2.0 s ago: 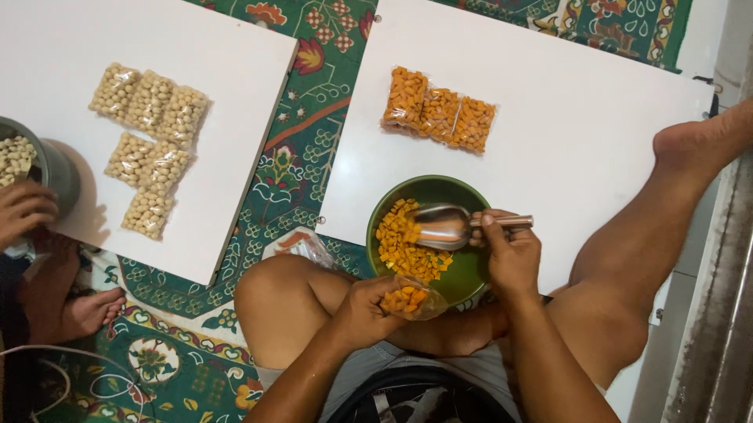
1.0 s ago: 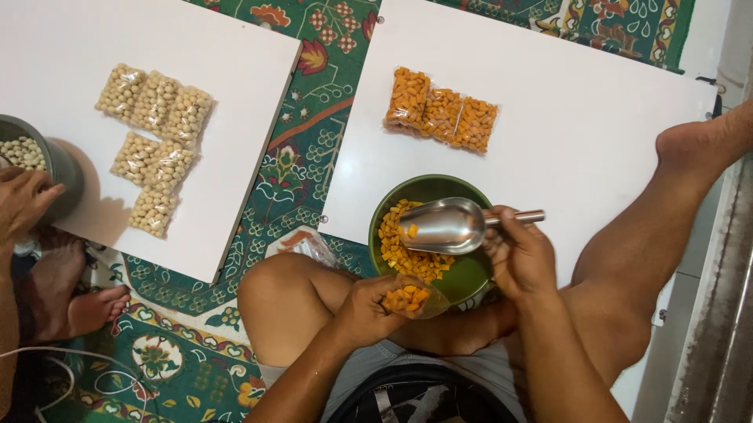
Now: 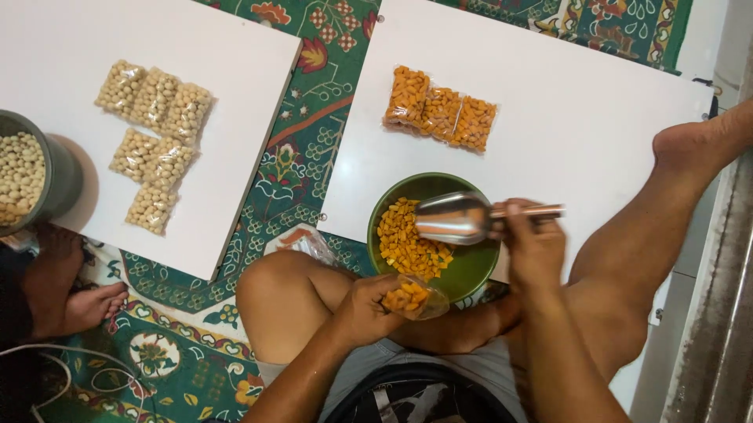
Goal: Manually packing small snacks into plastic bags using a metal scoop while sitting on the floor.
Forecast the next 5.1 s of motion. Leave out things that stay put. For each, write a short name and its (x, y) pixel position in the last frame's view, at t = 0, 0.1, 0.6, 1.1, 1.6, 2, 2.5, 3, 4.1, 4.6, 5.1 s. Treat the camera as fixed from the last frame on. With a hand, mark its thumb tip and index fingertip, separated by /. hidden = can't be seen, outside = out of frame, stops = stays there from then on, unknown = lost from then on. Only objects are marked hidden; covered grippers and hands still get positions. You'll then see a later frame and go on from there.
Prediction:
metal scoop: (468, 219) (450, 220) (434, 218) (435, 220) (428, 222) (427, 231) (516, 247) (509, 221) (450, 218) (445, 221) (451, 223)
right hand: (514, 208)/(511, 203) (489, 211)/(485, 207) (467, 211)/(463, 210) (475, 215)/(470, 213) (469, 215)/(461, 215) (469, 225)/(462, 223) (585, 231)/(576, 222) (568, 217)/(572, 206) (478, 209)/(479, 205) (484, 212)/(484, 211) (500, 214)/(499, 214)

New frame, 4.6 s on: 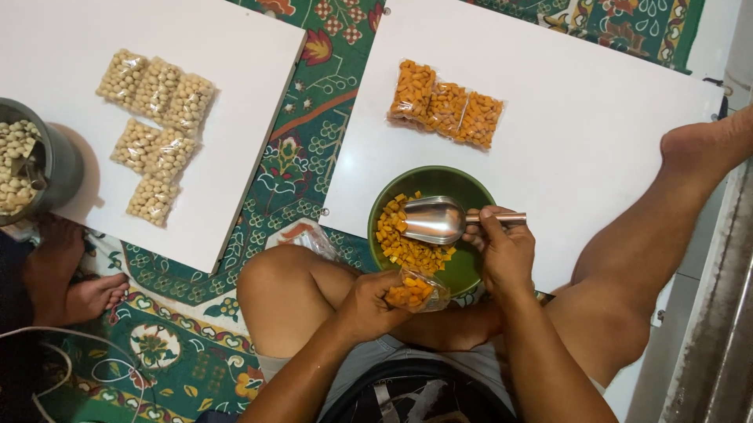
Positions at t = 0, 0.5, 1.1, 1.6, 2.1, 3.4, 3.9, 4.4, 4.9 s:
metal scoop: (447, 220) (454, 222) (480, 224) (518, 254) (514, 225) (429, 213) (431, 213) (506, 231) (514, 275)
left hand: (420, 308)/(418, 289) (419, 309)/(416, 291) (418, 308)/(417, 290) (409, 307)/(418, 287) (404, 306)/(415, 282) (417, 311)/(418, 278) (418, 310)/(419, 279) (416, 308)/(416, 274) (418, 307)/(423, 277)
right hand: (486, 211)/(486, 210) (503, 213)/(501, 213) (537, 215)/(532, 213) (596, 248)/(588, 229) (589, 222)/(587, 211) (474, 212)/(471, 208) (478, 210)/(472, 208) (576, 214)/(567, 207) (591, 299)/(599, 271)

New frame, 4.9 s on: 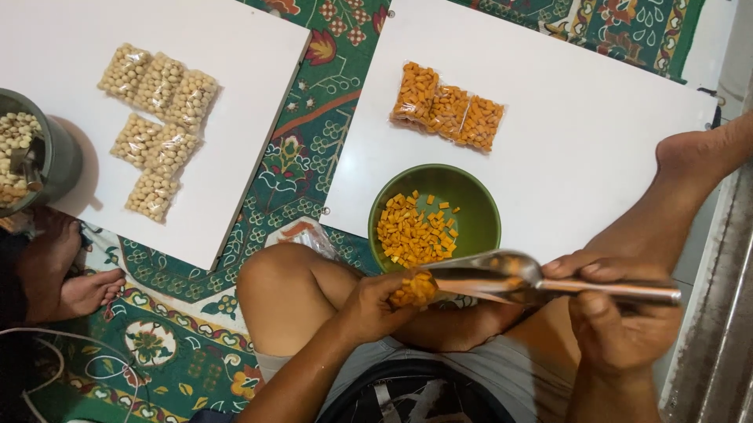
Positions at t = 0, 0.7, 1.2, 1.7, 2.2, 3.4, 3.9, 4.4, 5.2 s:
metal scoop: (515, 278) (451, 207) (447, 215) (448, 218) (517, 240) (461, 238) (456, 237) (448, 234) (425, 229)
left hand: (418, 310)/(423, 280) (417, 308)/(420, 269) (417, 305)/(420, 264) (417, 307)/(421, 265) (418, 307)/(422, 270) (416, 303)/(417, 266) (420, 307)/(424, 272) stops
right hand: (591, 302)/(598, 275) (472, 205)/(479, 200) (488, 210)/(489, 204) (497, 210)/(495, 206) (598, 235)/(596, 210) (478, 243)/(481, 229) (489, 228)/(492, 221) (497, 219)/(494, 216) (462, 220)/(464, 214)

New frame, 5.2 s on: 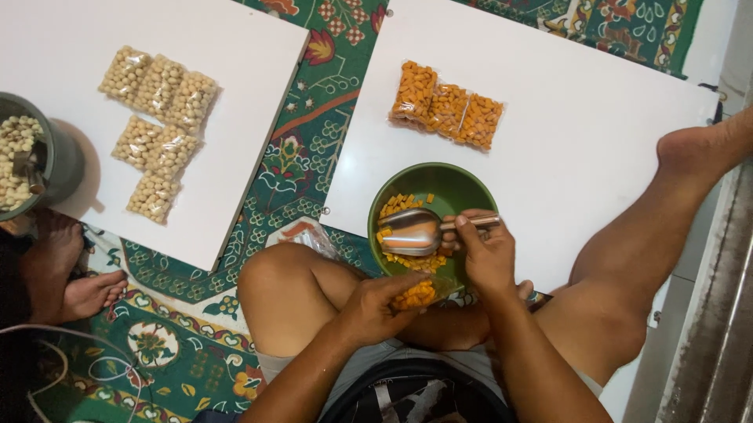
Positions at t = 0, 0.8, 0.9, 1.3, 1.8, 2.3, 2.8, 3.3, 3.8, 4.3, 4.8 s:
metal scoop: (425, 230) (511, 233) (513, 253) (520, 227) (464, 240) (468, 228) stops
open clear plastic bag of orange snacks: (420, 293) (418, 292) (418, 295) (417, 288) (412, 271) (437, 273) (436, 276) (440, 272) (443, 266) (439, 263) (435, 273)
left hand: (416, 312)/(423, 275) (417, 310)/(425, 273) (417, 311)/(427, 276) (416, 308)/(421, 266) (422, 293)/(418, 246) (426, 297)/(438, 255) (435, 305)/(455, 256) (435, 299)/(452, 264) (436, 296)/(445, 266) (439, 298)/(444, 264) (440, 307)/(438, 278)
right hand: (461, 221)/(463, 215) (585, 219)/(589, 201) (593, 247)/(590, 221) (591, 218)/(599, 208) (517, 237)/(529, 234) (486, 302)/(496, 264) (455, 302)/(455, 292) (463, 293)/(458, 281) (433, 292)/(441, 254) (456, 259)/(457, 249) (470, 274)/(488, 229)

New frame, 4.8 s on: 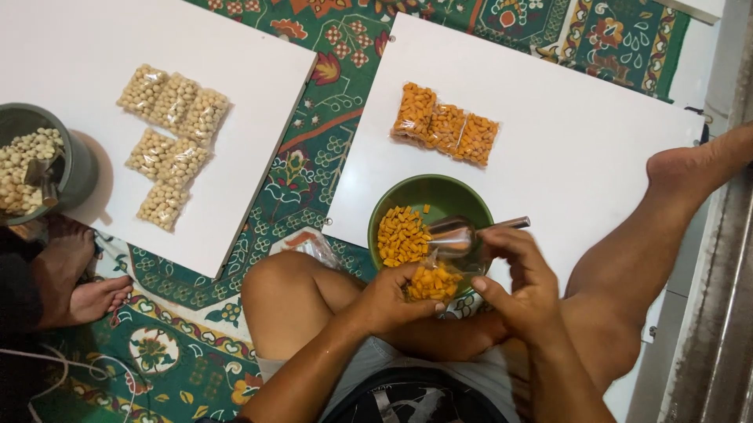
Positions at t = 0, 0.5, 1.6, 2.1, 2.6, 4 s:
metal scoop: (464, 235) (464, 235) (464, 235) (463, 236) (455, 237) (495, 231)
open clear plastic bag of orange snacks: (435, 280) (441, 303) (431, 298) (414, 301) stops
left hand: (440, 313)/(438, 284) (436, 326)/(445, 296) (431, 322)/(442, 291) (414, 324)/(420, 291) (415, 326)/(424, 294) (420, 326)/(426, 294)
right hand: (468, 279)/(486, 235) (453, 290)/(441, 284) (474, 308)/(469, 290) (482, 226)/(490, 214) (486, 224)/(488, 219) (547, 215)/(547, 203)

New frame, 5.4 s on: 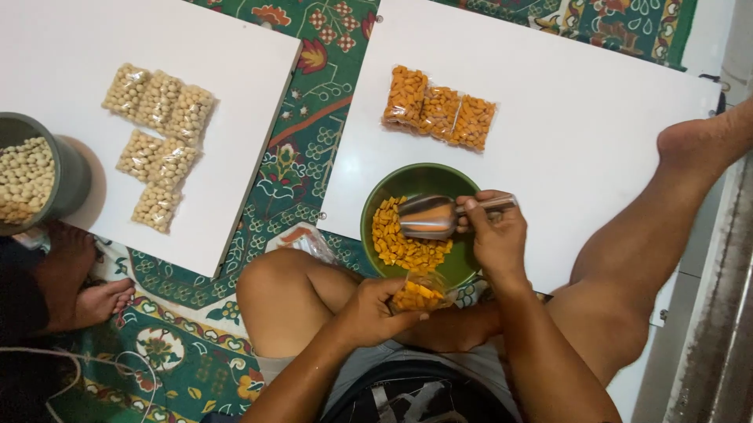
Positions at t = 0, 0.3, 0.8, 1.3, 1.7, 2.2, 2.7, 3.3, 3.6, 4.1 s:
metal scoop: (441, 215) (438, 219) (432, 224) (423, 223) (435, 225) (463, 219) (510, 260) (454, 202) (441, 199) (444, 213)
right hand: (471, 204)/(478, 197) (469, 206)/(475, 199) (464, 210)/(469, 202) (450, 213)/(456, 205) (472, 213)/(476, 205) (511, 206)/(511, 197) (576, 262)/(586, 225) (467, 203)/(475, 191) (445, 205)/(450, 192) (474, 206)/(480, 199)

